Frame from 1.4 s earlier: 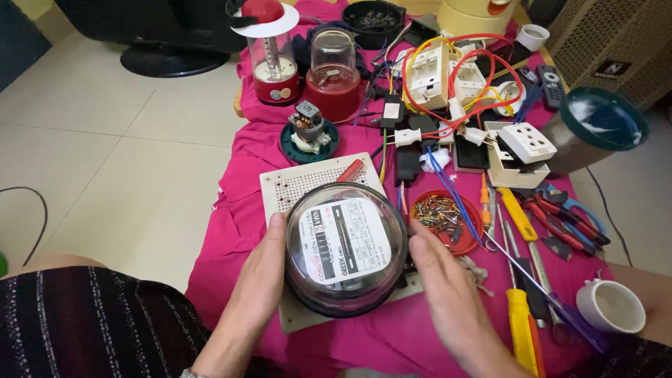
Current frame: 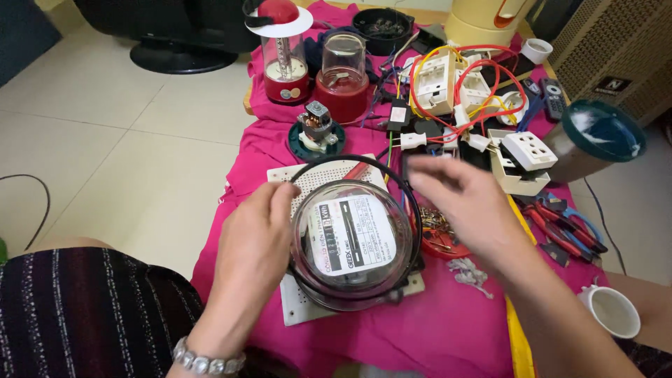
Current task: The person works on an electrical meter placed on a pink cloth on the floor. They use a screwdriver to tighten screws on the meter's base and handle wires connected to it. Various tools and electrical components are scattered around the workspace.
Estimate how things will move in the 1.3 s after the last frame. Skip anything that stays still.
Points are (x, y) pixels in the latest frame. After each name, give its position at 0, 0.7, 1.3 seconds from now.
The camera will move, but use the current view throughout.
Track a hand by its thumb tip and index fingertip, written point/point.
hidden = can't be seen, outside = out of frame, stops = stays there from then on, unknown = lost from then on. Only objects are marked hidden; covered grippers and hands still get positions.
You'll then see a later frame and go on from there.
black meter retaining ring: (352, 229) (344, 244) (344, 243)
left hand: (286, 191)/(292, 194) (287, 265)/(286, 264) (263, 273)/(259, 260)
right hand: (417, 184)/(409, 166) (419, 241)/(405, 224) (426, 244)/(413, 225)

